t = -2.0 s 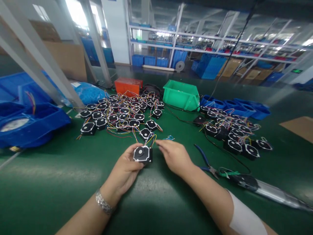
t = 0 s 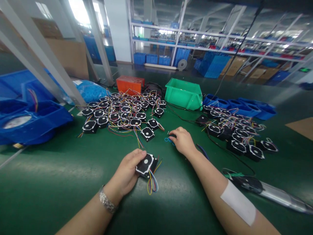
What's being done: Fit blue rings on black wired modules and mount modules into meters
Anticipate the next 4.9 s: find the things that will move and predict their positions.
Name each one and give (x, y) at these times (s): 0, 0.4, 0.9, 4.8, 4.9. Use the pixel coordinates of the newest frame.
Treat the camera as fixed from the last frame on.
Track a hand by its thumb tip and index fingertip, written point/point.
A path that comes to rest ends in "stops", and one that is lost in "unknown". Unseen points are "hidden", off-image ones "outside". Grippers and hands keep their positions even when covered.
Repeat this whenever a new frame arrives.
black wired module with white trim: (146, 165) (147, 171) (147, 170) (144, 136) (144, 136)
left hand: (147, 152)/(145, 157) (152, 159)/(150, 158) (152, 158)/(151, 158) (145, 147)/(147, 144) (144, 147)/(147, 145)
right hand: (171, 138)/(170, 135) (172, 140)/(173, 141) (173, 141)/(173, 141) unknown

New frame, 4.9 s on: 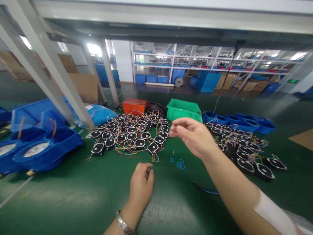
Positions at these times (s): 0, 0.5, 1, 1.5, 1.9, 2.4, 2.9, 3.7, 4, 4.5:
left hand: (150, 170)/(152, 167) (151, 170)/(154, 168) (150, 171)/(153, 172) (152, 171)/(155, 172) stops
right hand: (170, 126)/(167, 122) (162, 130)/(162, 127) (159, 129)/(157, 127) (161, 127)/(163, 127) (164, 127)/(167, 127) (170, 141)/(170, 140) (189, 114)/(190, 112) unknown

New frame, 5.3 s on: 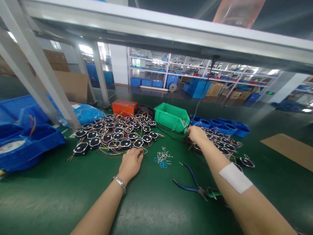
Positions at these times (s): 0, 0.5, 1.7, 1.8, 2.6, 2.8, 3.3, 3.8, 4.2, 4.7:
black wired module with white trim: (138, 144) (143, 138) stops
black wired module with white trim: (188, 135) (191, 134) (141, 182) (141, 182) (144, 182) (143, 182) (145, 185) (140, 182) (138, 182) (136, 178)
small blue ring: hidden hidden hidden hidden hidden (162, 164) (147, 179) (145, 179) (142, 177) (138, 175)
left hand: (142, 155)/(143, 150) (140, 152)/(140, 143) (146, 176)/(144, 175) (146, 178)/(144, 176) (147, 175)/(145, 176) (148, 176)/(146, 176) (144, 175)/(146, 177) (144, 173)/(143, 175) (145, 176)/(142, 176) (136, 168)/(140, 173)
right hand: (187, 135)/(186, 132) (194, 136)/(192, 130) (165, 160)/(166, 161) (165, 161)/(166, 162) (167, 159)/(167, 161) (165, 164)/(166, 164) (150, 177)/(149, 181) (166, 155)/(165, 153) (169, 160)/(169, 160) (173, 160)/(169, 161)

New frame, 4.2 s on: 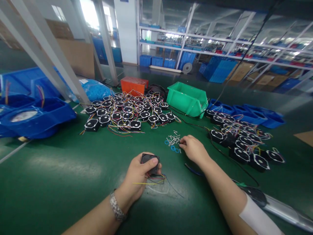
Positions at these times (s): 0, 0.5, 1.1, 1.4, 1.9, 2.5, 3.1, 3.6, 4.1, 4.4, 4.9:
black wired module with white trim: (150, 164) (148, 159) (142, 152) (152, 154) (154, 156) (156, 161) (156, 162) (154, 156) (157, 161) (156, 165) (156, 166)
small blue ring: (154, 159) (150, 156) (142, 148) hidden hidden hidden hidden hidden hidden hidden hidden
left hand: (158, 158)/(154, 157) (148, 149)/(152, 155) (136, 142)/(141, 147) (155, 161)/(149, 145) (156, 165)/(152, 148) (159, 174)/(157, 152) (159, 174)/(156, 152) (154, 158)/(153, 145) (154, 157)/(155, 151) (156, 160)/(157, 153) (157, 162)/(158, 153)
right hand: (181, 145)/(181, 145) (187, 145)/(182, 145) (181, 151)/(180, 151) (177, 145)/(175, 148) (166, 156)/(163, 159) (168, 152)/(166, 151) (165, 155)/(158, 155) (184, 141)/(185, 136) (189, 155)/(186, 157) (169, 155)/(170, 154) (167, 152)/(167, 152)

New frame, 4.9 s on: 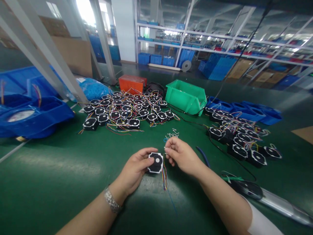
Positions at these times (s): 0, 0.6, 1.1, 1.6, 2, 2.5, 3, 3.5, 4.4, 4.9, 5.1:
black wired module with white trim: (155, 163) (157, 164) (158, 165) (157, 164) (156, 165) (155, 161) (155, 171) (150, 167) (152, 170) (151, 170) (148, 164)
left hand: (156, 159)/(157, 151) (157, 160)/(158, 152) (157, 159)/(158, 153) (155, 157)/(156, 155) (154, 157)/(155, 155) (152, 155)/(152, 153) (157, 164)/(156, 158) (153, 160)/(151, 154) (155, 162)/(154, 157) (155, 160)/(153, 159) (152, 155)/(150, 156)
right hand: (166, 150)/(166, 149) (164, 152)/(162, 154) (165, 151)/(161, 151) (164, 150)/(159, 150) (167, 151)/(160, 152) (166, 147)/(165, 145) (166, 149)/(161, 147) (164, 158)/(153, 151) (163, 153)/(157, 152) (159, 157)/(152, 157) (161, 157)/(151, 152)

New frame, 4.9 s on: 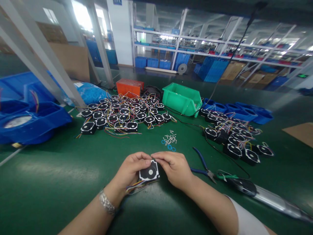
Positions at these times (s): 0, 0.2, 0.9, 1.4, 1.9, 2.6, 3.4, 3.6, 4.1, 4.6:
black wired module with white trim: (149, 171) (146, 166) (138, 151) (140, 133) stops
black wired module with white trim: (211, 134) (211, 134) (211, 131) (217, 121) (153, 159) (150, 156) (152, 163) (152, 163) (148, 157) (147, 158)
small blue ring: hidden hidden hidden hidden hidden (173, 151) (154, 162) hidden hidden hidden
left hand: (153, 161)/(151, 160) (150, 157)/(148, 157) (148, 164)/(146, 166) (145, 154)/(143, 142) (153, 158)/(158, 154) (146, 151)/(153, 153) (152, 154)/(158, 154) (153, 155)/(157, 154) (150, 153)/(153, 153) (152, 156)/(150, 151)
right hand: (156, 159)/(150, 158) (159, 158)/(149, 154) (214, 129)/(210, 124) (215, 125)/(219, 117) (160, 168)/(158, 144) (174, 146)/(174, 148) (156, 159)/(158, 163) (157, 157)/(157, 159) (179, 141)/(171, 128) (173, 138)/(170, 138)

